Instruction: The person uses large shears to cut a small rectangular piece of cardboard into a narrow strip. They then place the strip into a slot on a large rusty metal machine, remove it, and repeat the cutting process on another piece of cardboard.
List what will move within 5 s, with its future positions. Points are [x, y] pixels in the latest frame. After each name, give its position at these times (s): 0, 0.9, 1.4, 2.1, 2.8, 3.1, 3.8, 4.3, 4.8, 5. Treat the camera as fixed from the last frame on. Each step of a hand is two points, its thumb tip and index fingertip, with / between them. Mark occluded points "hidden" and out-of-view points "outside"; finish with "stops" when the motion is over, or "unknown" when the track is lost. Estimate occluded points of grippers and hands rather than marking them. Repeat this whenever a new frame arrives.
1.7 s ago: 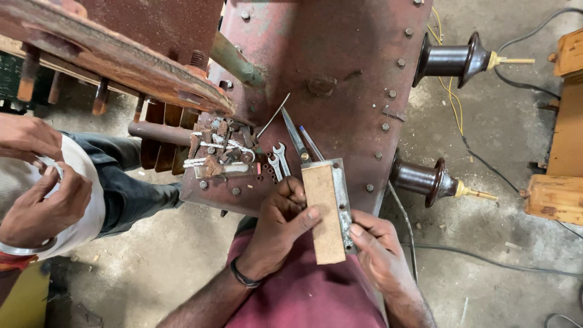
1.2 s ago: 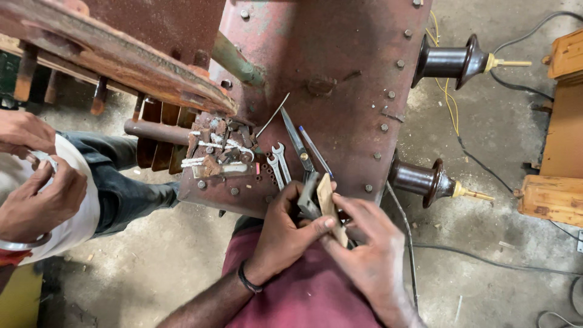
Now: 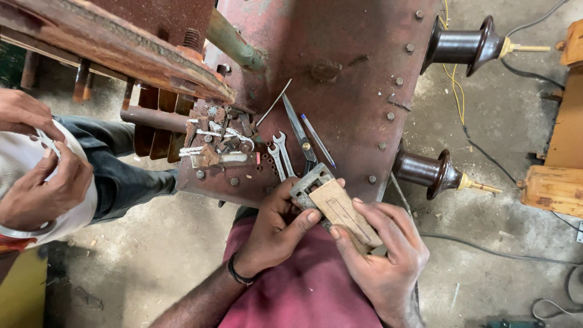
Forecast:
marked rectangular cardboard piece: [345, 216] [344, 214] [345, 213] [348, 214] [388, 204] [394, 185] [287, 149] [261, 160] [263, 157] [274, 148]
slotted rectangular metal frame: [314, 189] [316, 190] [320, 191] [322, 193] [331, 149] [352, 112] [338, 111] stops
large black-handled shears: [306, 147] [306, 147] [306, 147] [306, 147] [306, 147] [306, 147] [309, 143] [300, 147] [316, 177] [364, 198]
left hand: [317, 213]/[322, 186] [323, 214]/[323, 176] [327, 219]/[325, 175] [327, 219]/[330, 177] [331, 141]/[325, 122] [357, 99]/[347, 76] [287, 163]/[287, 159] [262, 174]/[266, 167] [261, 170]/[268, 161] [272, 164]/[277, 152]
right hand: [338, 228]/[360, 202] [336, 229]/[360, 200] [335, 227]/[360, 202] [338, 227]/[363, 203] [400, 202]/[400, 186] [404, 195]/[410, 179] [321, 203]/[331, 188] [307, 199]/[320, 182] [316, 230]/[323, 216] [335, 243]/[346, 223]

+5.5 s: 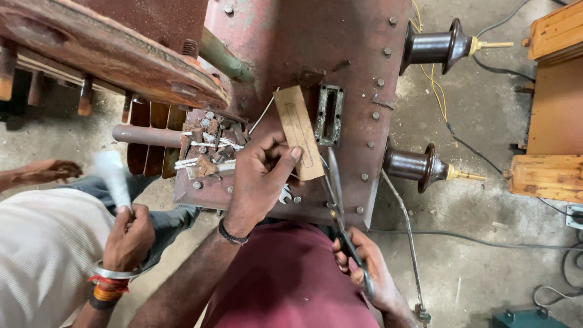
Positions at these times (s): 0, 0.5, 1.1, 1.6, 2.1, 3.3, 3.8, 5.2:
marked rectangular cardboard piece: [299, 133] [304, 138] [302, 136] [303, 135] [310, 137] [306, 147] [306, 150] [310, 161]
left hand: [297, 149]/[302, 138] [304, 153]/[307, 141] [302, 154]/[304, 137] [303, 153]/[307, 138] [308, 155]/[313, 148] [309, 165]/[313, 149] [307, 167]/[312, 152] [316, 165]/[318, 163]
right hand: [357, 271]/[338, 249] [344, 271]/[337, 245] [332, 265]/[336, 246] [339, 266]/[337, 247] [357, 276]/[337, 246] [335, 270]/[340, 253] [339, 274]/[340, 256] [346, 280]/[343, 255]

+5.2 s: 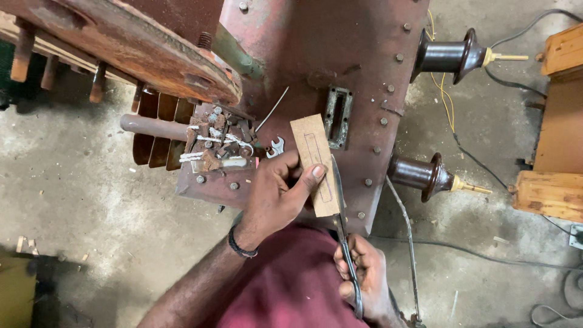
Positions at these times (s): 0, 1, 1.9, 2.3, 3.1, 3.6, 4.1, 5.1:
marked rectangular cardboard piece: [315, 165] [320, 171] [327, 180] [327, 182] [328, 190] [325, 188] [332, 196] [328, 195]
large black-handled shears: [341, 221] [343, 227] [347, 233] [346, 234] [348, 237] [346, 234] [352, 235] [349, 226]
left hand: [320, 169]/[323, 168] [324, 174]/[328, 174] [330, 181]/[333, 184] [331, 182]/[332, 188] [333, 189]/[336, 193] [327, 178]/[328, 182] [332, 183]/[331, 191] [328, 179]/[325, 185]
right hand: [343, 288]/[341, 261] [337, 283]/[343, 263] [343, 290]/[344, 261] [333, 276]/[345, 262] [332, 279]/[344, 262] [335, 284]/[343, 261] [338, 282]/[344, 258] [331, 271]/[343, 255]

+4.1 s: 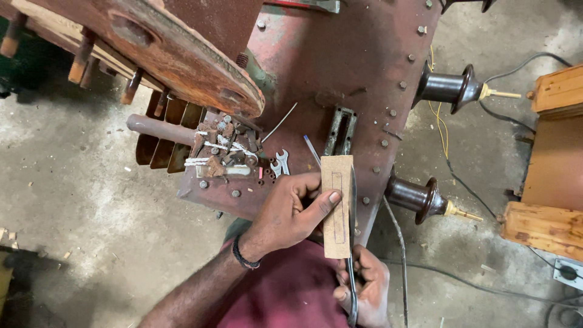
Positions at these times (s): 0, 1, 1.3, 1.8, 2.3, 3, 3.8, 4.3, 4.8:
marked rectangular cardboard piece: [337, 207] [334, 206] [339, 216] [335, 222] [340, 226] [338, 233] [339, 236] [333, 237] [331, 233]
large black-handled shears: [352, 246] [349, 237] [356, 240] [352, 235] [356, 229] [355, 230] [354, 234] [350, 231] [351, 225]
left hand: [338, 194]/[336, 202] [335, 190]/[330, 196] [340, 193]/[336, 201] [338, 197]/[337, 203] [342, 203]/[342, 206] [342, 209]/[343, 212] [342, 212]/[340, 220] stops
right hand: [338, 292]/[342, 269] [331, 280]/[342, 266] [345, 292]/[339, 254] [335, 288]/[339, 265] [339, 289]/[340, 250] [339, 288]/[341, 261] [344, 295]/[335, 239] [346, 297]/[335, 244] [347, 293]/[330, 244]

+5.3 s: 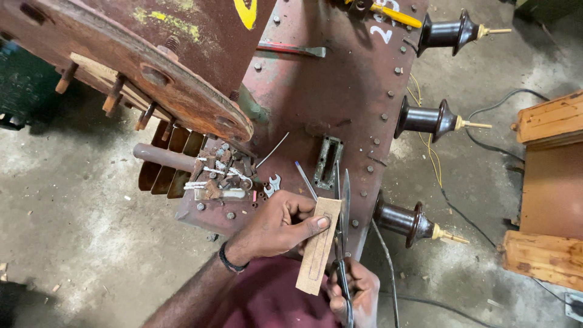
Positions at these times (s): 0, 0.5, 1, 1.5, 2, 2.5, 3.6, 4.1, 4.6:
marked rectangular cardboard piece: [318, 246] [315, 251] [291, 209] [307, 208] [289, 215] [317, 260] [312, 169] stops
large black-handled shears: [340, 241] [338, 239] [370, 232] [374, 214] [370, 217] [404, 211] [324, 249] stops
left hand: [326, 223]/[320, 235] [321, 229]/[324, 231] [287, 184]/[303, 188] [278, 195]/[310, 181] [269, 204]/[284, 194] [282, 263]/[288, 253] [309, 206]/[313, 200] [309, 209]/[313, 203] [313, 209]/[317, 206]
right hand: [331, 296]/[333, 281] [336, 303]/[331, 269] [366, 289]/[351, 264] [335, 254]/[345, 247] [328, 256]/[338, 247] [363, 256]/[376, 250] [331, 327]/[321, 286] [325, 317]/[322, 286] [315, 309]/[329, 290]

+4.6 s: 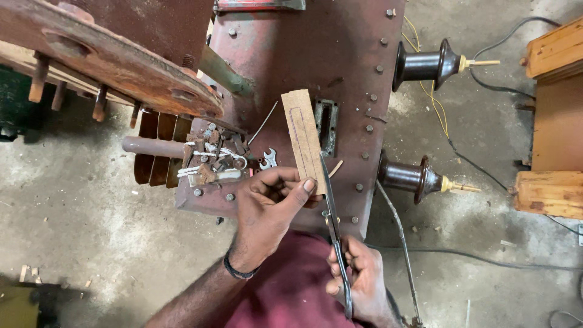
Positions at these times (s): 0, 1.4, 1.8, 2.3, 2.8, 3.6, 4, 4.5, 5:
marked rectangular cardboard piece: [304, 142] [312, 157] [312, 161] [313, 165] [314, 167] [318, 171] [315, 170] [320, 175] [321, 182]
large black-handled shears: [332, 220] [334, 223] [337, 221] [337, 225] [340, 223] [342, 221] [341, 222] [345, 222] [346, 225]
left hand: [308, 183]/[311, 179] [315, 180]/[313, 182] [319, 182]/[312, 193] [319, 184]/[318, 191] [320, 187]/[313, 200] [324, 191]/[320, 201] [318, 179]/[316, 188] [321, 179]/[319, 188] [322, 186]/[317, 199]
right hand: [323, 283]/[337, 261] [327, 281]/[340, 268] [345, 291]/[341, 262] [327, 280]/[342, 267] [335, 287]/[343, 261] [333, 277]/[343, 259] [326, 267]/[341, 259] [334, 273]/[345, 252] [333, 277]/[346, 258]

